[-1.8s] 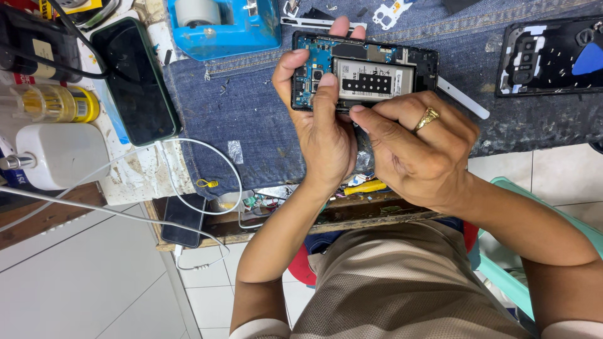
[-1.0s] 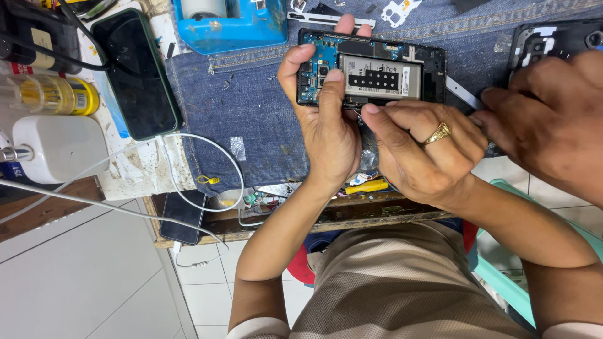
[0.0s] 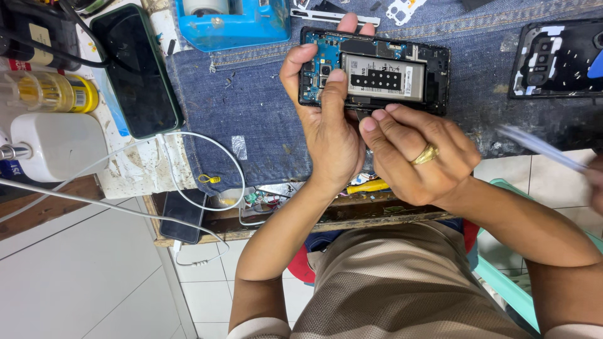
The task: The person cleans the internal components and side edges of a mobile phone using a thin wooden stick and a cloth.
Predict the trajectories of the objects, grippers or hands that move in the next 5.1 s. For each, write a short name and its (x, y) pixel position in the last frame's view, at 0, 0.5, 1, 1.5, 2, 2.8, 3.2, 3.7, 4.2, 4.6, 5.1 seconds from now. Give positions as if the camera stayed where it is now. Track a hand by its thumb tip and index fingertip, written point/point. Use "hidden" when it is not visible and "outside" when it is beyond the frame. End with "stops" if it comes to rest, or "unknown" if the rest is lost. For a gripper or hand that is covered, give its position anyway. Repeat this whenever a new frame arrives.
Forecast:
opened black smartphone: (374, 73) (373, 70) (398, 74) (399, 72) (402, 72) (368, 62) (341, 70) (340, 71) (341, 70) (340, 71) (350, 80)
flat metal cutter blade: hidden (364, 117) (398, 108) (396, 104) (460, 144) (464, 64) stops
left hand: (339, 74)/(317, 54) (338, 74)/(318, 57) (332, 83)/(333, 41) (334, 83)/(335, 44) (342, 89)/(340, 48) (372, 93)/(284, 26) (368, 106)/(299, 31) (368, 105)/(299, 33) (371, 106)/(300, 32) (370, 109)/(299, 32) (380, 113)/(296, 43)
right hand: (375, 129)/(365, 116) (380, 121)/(378, 116) (419, 112)/(417, 102) (416, 108)/(415, 98) (421, 106)/(431, 100) (395, 98)/(399, 65) (378, 109)/(382, 85) (379, 108)/(380, 87) (381, 111)/(383, 88) (380, 113)/(381, 90) (379, 116)/(389, 102)

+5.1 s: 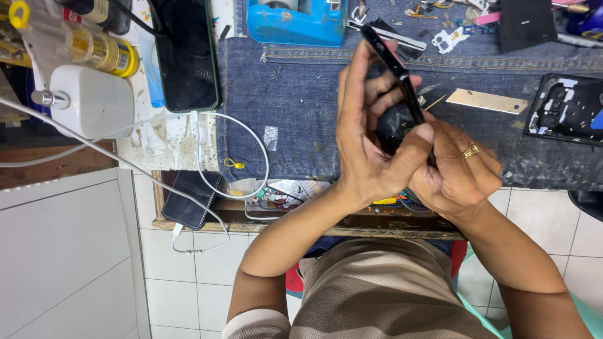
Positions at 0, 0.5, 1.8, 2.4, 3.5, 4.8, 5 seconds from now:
opened black smartphone: (399, 94) (399, 93) (396, 108) (397, 109) (394, 110) (406, 104) (408, 103)
flat metal cutter blade: (487, 102) (487, 102) (466, 101) (477, 108) (436, 111) (427, 122) (430, 120)
left hand: (423, 128)/(360, 52) (421, 135)/(363, 53) (405, 143)/(408, 49) (406, 142)/(409, 51) (409, 142)/(409, 52) (417, 135)/(409, 50) (418, 134)/(413, 44)
right hand: (418, 131)/(430, 119) (414, 135)/(434, 124) (465, 109)/(476, 94) (465, 111)/(485, 103) (460, 116)/(455, 115) (435, 125)/(441, 115) (439, 122)/(444, 112)

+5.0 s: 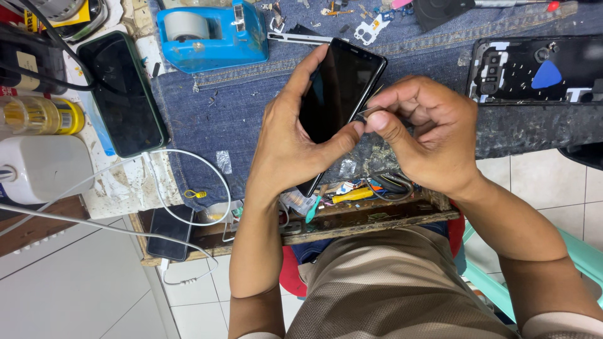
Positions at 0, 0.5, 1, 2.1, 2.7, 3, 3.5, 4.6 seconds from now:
opened black smartphone: (337, 104) (345, 99) (345, 99) (349, 90) (330, 94) (307, 88) (289, 89) (305, 88)
thin wooden stick: (374, 95) (374, 95) (374, 95) (374, 95) (374, 95) (374, 95) (374, 95) (398, 132)
flat metal cutter blade: (372, 112) (399, 102) (415, 97) (463, 109) (459, 105) (451, 55) hidden (461, 47)
left hand: (355, 131)/(326, 46) (363, 131)/(317, 37) (367, 129)/(315, 37) (321, 111)/(285, 52) (327, 97)/(285, 35) (307, 92)/(255, 28) (283, 90)/(237, 25) (328, 88)/(260, 31)
right hand: (373, 115)/(376, 105) (377, 110)/(388, 87) (387, 102)/(396, 85) (399, 100)/(433, 91) (385, 126)/(426, 86) (442, 70)/(439, 10) (404, 87)/(393, 70) (373, 121)/(400, 118)

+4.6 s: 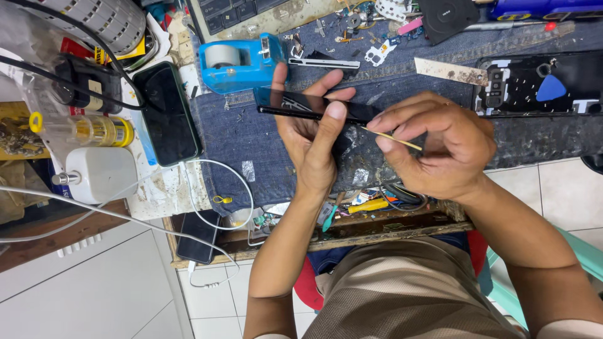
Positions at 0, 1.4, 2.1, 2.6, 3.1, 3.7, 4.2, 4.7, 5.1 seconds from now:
opened black smartphone: (320, 108) (320, 109) (318, 110) (324, 181) (310, 198) (401, 155) (323, 119) (304, 108) (304, 108)
thin wooden stick: (393, 139) (387, 138) (390, 135) (373, 200) (361, 203) (456, 184) (377, 141) (349, 135) (350, 133)
left hand: (339, 107)/(284, 64) (336, 108)/(283, 64) (336, 109)/(280, 66) (336, 178)/(300, 149) (319, 194)/(285, 170) (413, 156)/(374, 116) (341, 118)/(294, 81) (323, 107)/(270, 70) (325, 110)/(272, 71)
right hand: (378, 135)/(400, 131) (373, 139)/(397, 135) (376, 135)/(399, 129) (367, 201)/(377, 196) (355, 206)/(358, 197) (451, 182)/(466, 180) (378, 137)/(392, 132) (351, 129)/(364, 128) (355, 126)/(364, 127)

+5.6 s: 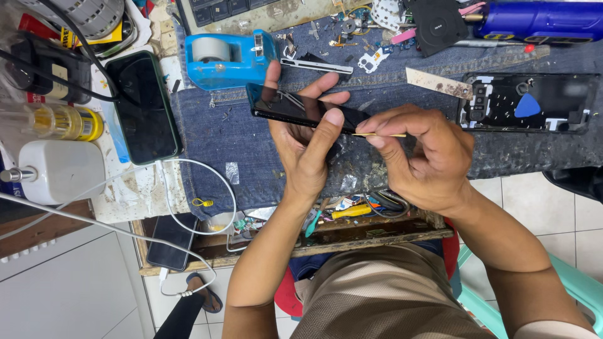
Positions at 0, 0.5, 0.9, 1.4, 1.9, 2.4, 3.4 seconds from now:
opened black smartphone: (311, 110) (311, 110) (306, 118) (302, 125) (282, 109) (274, 111) (303, 123)
thin wooden stick: (380, 135) (381, 135) (404, 140) (387, 147) (405, 134) (400, 127) (421, 145)
left hand: (336, 115)/(276, 65) (337, 115)/(274, 65) (341, 124)/(262, 77) (352, 127)/(257, 82) (289, 111)/(236, 70) (275, 111)/(234, 75) (307, 124)/(262, 82)
right hand: (369, 132)/(384, 126) (369, 132)/(385, 126) (385, 136)/(385, 132) (360, 139)/(371, 134) (380, 145)/(378, 142) (377, 137)/(374, 134) (418, 136)/(421, 124)

